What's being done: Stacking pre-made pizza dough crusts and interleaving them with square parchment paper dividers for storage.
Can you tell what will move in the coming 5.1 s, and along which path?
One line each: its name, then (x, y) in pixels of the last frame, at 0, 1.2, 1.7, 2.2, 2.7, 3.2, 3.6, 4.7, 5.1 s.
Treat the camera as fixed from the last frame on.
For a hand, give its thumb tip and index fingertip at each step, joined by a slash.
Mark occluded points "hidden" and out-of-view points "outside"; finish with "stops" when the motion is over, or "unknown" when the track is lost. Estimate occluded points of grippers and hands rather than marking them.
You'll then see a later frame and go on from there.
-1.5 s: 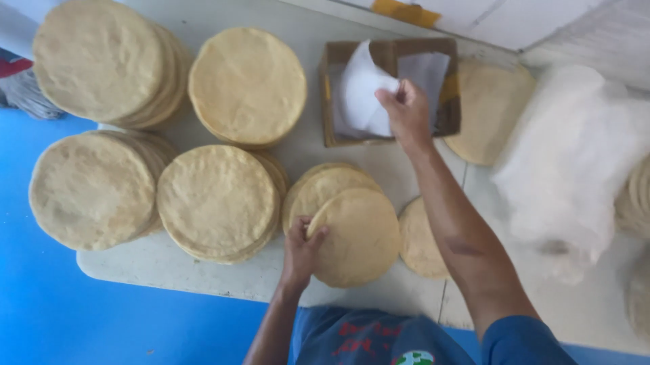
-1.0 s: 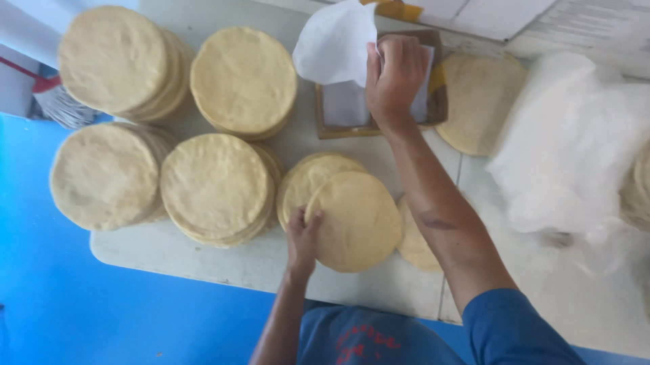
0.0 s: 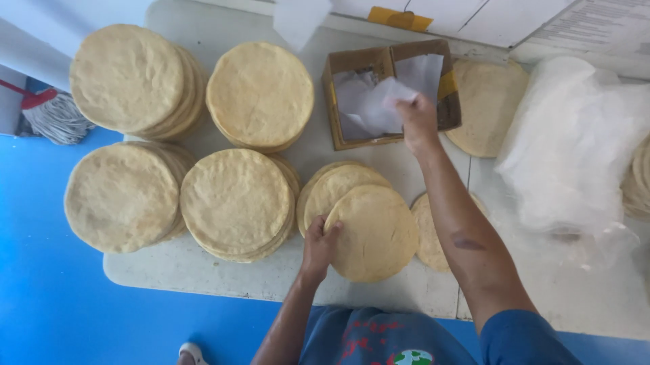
round pizza crust: (372, 233) (367, 213) (385, 188) (410, 153) (434, 194) (428, 210) (428, 210) (428, 210) hidden
round pizza crust: (333, 188) (333, 188) (333, 188) (333, 188) (333, 188) (333, 188) (341, 200) (426, 236) (436, 212)
parchment paper square: (301, 20) (209, 10) (252, 14) (443, 205) hidden hidden hidden hidden hidden
parchment paper square: (386, 104) hidden hidden hidden (530, 238) (437, 209) (433, 215) (435, 215) hidden
left hand: (339, 224)/(338, 219) (335, 216)/(322, 206) unknown
right hand: (395, 100)/(396, 95) (246, 13)/outside (266, 30)/(269, 22) (460, 219)/(465, 207) (523, 238)/(531, 242) (437, 208)/(455, 190) (425, 218)/(441, 204) (428, 238)/(425, 227) (472, 237)/(474, 232)

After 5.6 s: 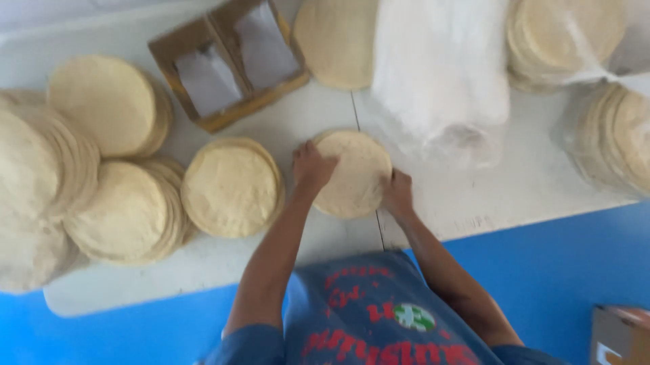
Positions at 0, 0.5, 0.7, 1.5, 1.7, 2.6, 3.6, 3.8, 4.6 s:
round pizza crust: (349, 173) (337, 198) (337, 198) (337, 198) (337, 198) (337, 198) hidden hidden hidden
round pizza crust: (230, 191) (230, 191) (230, 191) (230, 191) (230, 191) (292, 200) (341, 191) stops
parchment paper square: hidden hidden hidden (279, 129) (332, 187) hidden hidden hidden hidden
left hand: (338, 164)/(309, 146) (280, 171)/(255, 149) (218, 179)/(182, 157) (212, 184)/(189, 160) (230, 185)/(219, 148) (299, 231)/(308, 214) (237, 169)/(211, 149) (210, 177)/(174, 150) (206, 162)/(195, 153)
right hand: (388, 175)/(392, 173) (331, 150)/(339, 137) (221, 94)/(220, 84) (275, 133)/(281, 125) (328, 203)/(329, 183) (358, 189)/(348, 173) (220, 96)/(218, 86) (203, 90)/(198, 82) (321, 204)/(324, 185)

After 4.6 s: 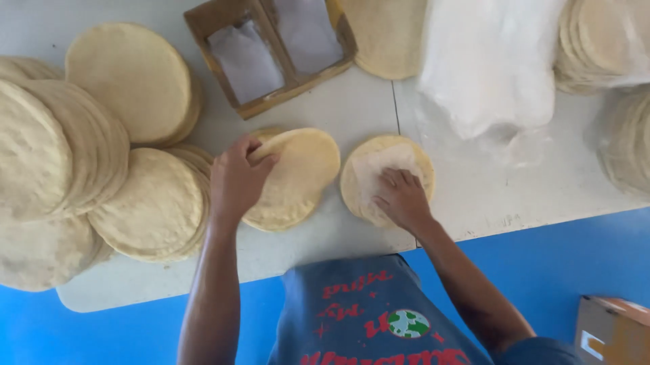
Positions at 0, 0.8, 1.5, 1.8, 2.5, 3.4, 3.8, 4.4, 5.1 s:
round pizza crust: (292, 172) (375, 169) (376, 176) (376, 176) (376, 176) hidden hidden hidden hidden
round pizza crust: hidden (263, 178) (263, 178) (275, 184) (301, 164) (375, 173) hidden hidden hidden
round pizza crust: hidden hidden hidden (245, 136) hidden (326, 183) (365, 174) (375, 174) (375, 174)
round pizza crust: hidden hidden hidden hidden hidden hidden (254, 196) (263, 196) (316, 184)
parchment paper square: hidden hidden hidden (250, 30) (375, 156) hidden hidden hidden hidden
parchment paper square: hidden hidden hidden hidden hidden hidden (418, 167) (374, 164) (373, 163)
left hand: (277, 155)/(261, 144) (318, 164)/(300, 145) (260, 168)/(227, 143) (251, 169)/(236, 155) (274, 170)/(266, 157) (313, 190)/(305, 179) (369, 215)/(368, 193) (244, 176)/(216, 152) (302, 195)/(291, 181)
right hand: (376, 196)/(379, 176) (409, 183)/(426, 162) (251, 63)/(248, 63) (255, 47)/(254, 42) (378, 173)/(380, 171) (393, 164)/(392, 166) (422, 175)/(420, 169) (361, 190)/(366, 166) (364, 191)/(372, 168)

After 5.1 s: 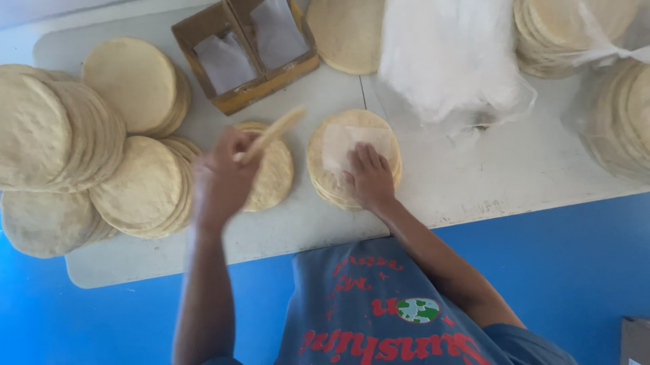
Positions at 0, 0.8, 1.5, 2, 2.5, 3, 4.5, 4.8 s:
round pizza crust: (269, 137) (368, 161) (340, 157) (340, 157) hidden hidden hidden hidden
round pizza crust: (262, 174) (262, 174) (262, 174) (258, 168) (345, 151) (360, 164) (347, 158) hidden
round pizza crust: hidden hidden hidden (257, 160) (257, 160) (257, 160) (238, 154) (305, 154)
left hand: (267, 157)/(259, 145) (342, 150)/(324, 143) (253, 155)/(228, 132) (241, 147)/(237, 146) (370, 191)/(369, 169) (326, 165)/(305, 152) (225, 142)/(215, 135) (322, 202)/(322, 176)
right hand: (347, 177)/(353, 154) (410, 150)/(408, 142) (239, 71)/(236, 66) (305, 103)/(308, 100) (402, 168)/(404, 155) (406, 160)/(411, 146) (340, 171)/(341, 157) (394, 166)/(393, 158)

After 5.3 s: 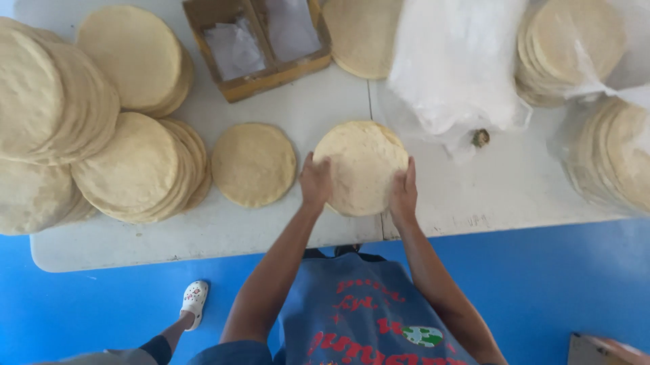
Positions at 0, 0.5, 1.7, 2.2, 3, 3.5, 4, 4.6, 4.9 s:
round pizza crust: (361, 167) (348, 159) (348, 159) (348, 159) hidden hidden hidden hidden hidden
round pizza crust: (253, 164) (253, 164) (253, 164) (251, 159) (369, 162) hidden hidden hidden hidden
stack of paper-layered pizza crusts: hidden hidden hidden hidden hidden (356, 173) (372, 188) (380, 190) (385, 185)
left hand: (328, 159)/(309, 153) (257, 153)/(236, 128) (348, 135)/(344, 135) (248, 157)/(221, 121) (367, 203)/(367, 186) (325, 158)/(321, 160) (344, 187)/(325, 171) (323, 177)/(333, 185) (333, 178)/(337, 171)
right hand: (401, 169)/(411, 157) (263, 73)/(261, 61) (358, 130)/(358, 125) (357, 172)/(361, 159) (417, 176)/(429, 163) (400, 172)/(402, 164) (411, 185)/(411, 174) (419, 182)/(413, 176) (426, 179)/(411, 174)

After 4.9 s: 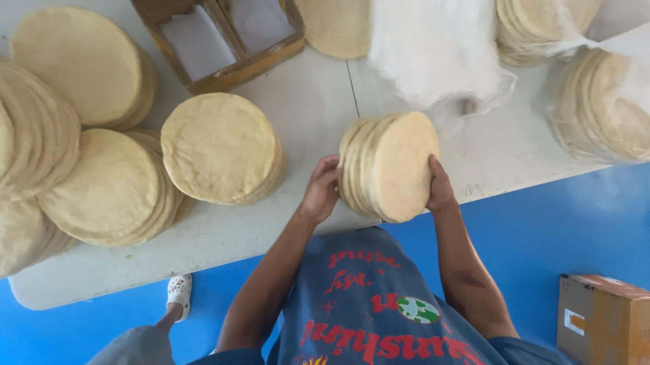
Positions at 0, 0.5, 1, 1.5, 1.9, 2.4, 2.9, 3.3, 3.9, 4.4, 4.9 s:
stack of paper-layered pizza crusts: (388, 167) (411, 161) (395, 160) (374, 161) (368, 155) (353, 184) (374, 172) stops
translucent plastic bag: hidden hidden hidden hidden hidden (428, 67) (440, 85) (459, 165) (506, 196) (403, 164) (334, 133)
left hand: (336, 168)/(339, 159) (378, 178)/(370, 145) (384, 185)/(353, 132) (376, 178)/(336, 136) (341, 170)/(315, 142) (330, 181)/(320, 171) (417, 183)/(422, 159) (444, 223)/(451, 217) (478, 168)/(492, 159) (322, 144)/(325, 147) (283, 157)/(288, 145)
right hand: (431, 157)/(412, 152) (433, 140)/(401, 125) (427, 134)/(395, 120) (415, 144)/(391, 135) (419, 138)/(399, 133) (436, 126)/(436, 127) (448, 153)/(453, 154) (462, 184)/(479, 163) (494, 195)/(514, 155) (491, 178)/(489, 165) (432, 131)/(421, 125)

